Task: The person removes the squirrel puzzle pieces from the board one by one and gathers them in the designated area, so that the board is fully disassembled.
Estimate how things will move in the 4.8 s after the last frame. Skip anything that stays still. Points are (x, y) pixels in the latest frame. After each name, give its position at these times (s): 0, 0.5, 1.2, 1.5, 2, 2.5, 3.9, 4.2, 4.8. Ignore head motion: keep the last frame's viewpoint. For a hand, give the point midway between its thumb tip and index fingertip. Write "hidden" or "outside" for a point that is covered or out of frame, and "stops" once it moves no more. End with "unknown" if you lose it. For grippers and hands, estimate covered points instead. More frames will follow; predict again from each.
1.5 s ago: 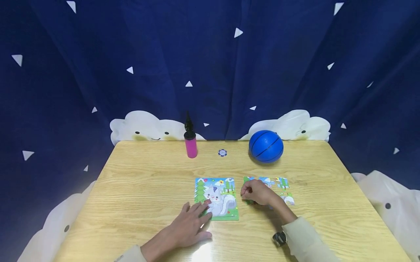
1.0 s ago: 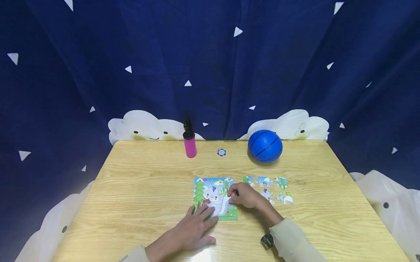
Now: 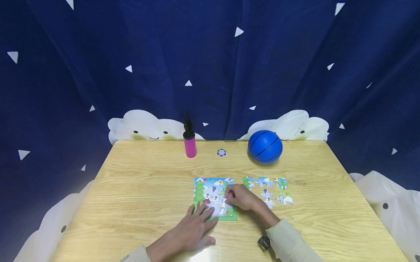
puzzle corner piece with white tail and grass: (228, 210) (233, 208) (262, 207) (276, 210) (289, 214) (292, 216) stops
right hand: (229, 200) (235, 196) (263, 195) (276, 198) (288, 203) (292, 205) (230, 197) (224, 202) (221, 205)

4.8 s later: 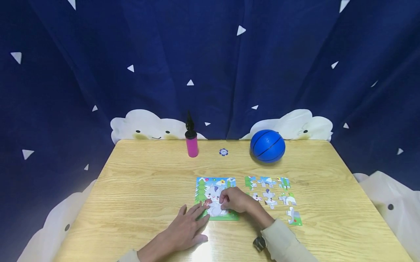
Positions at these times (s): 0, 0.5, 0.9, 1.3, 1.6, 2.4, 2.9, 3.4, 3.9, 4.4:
puzzle edge piece with white squirrel body: (218, 210) (218, 210) (226, 207) (240, 206) (252, 207) (273, 217) stops
right hand: (223, 205) (222, 202) (232, 198) (247, 196) (257, 197) (276, 207) (279, 209) (271, 202) (246, 197) (221, 200)

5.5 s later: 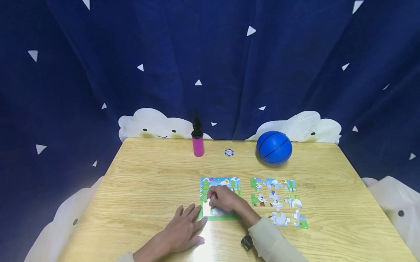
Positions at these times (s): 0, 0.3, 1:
puzzle corner piece with acorn and tree trunk: (209, 209) (210, 207) (235, 207)
right hand: (211, 201) (213, 200) (237, 197)

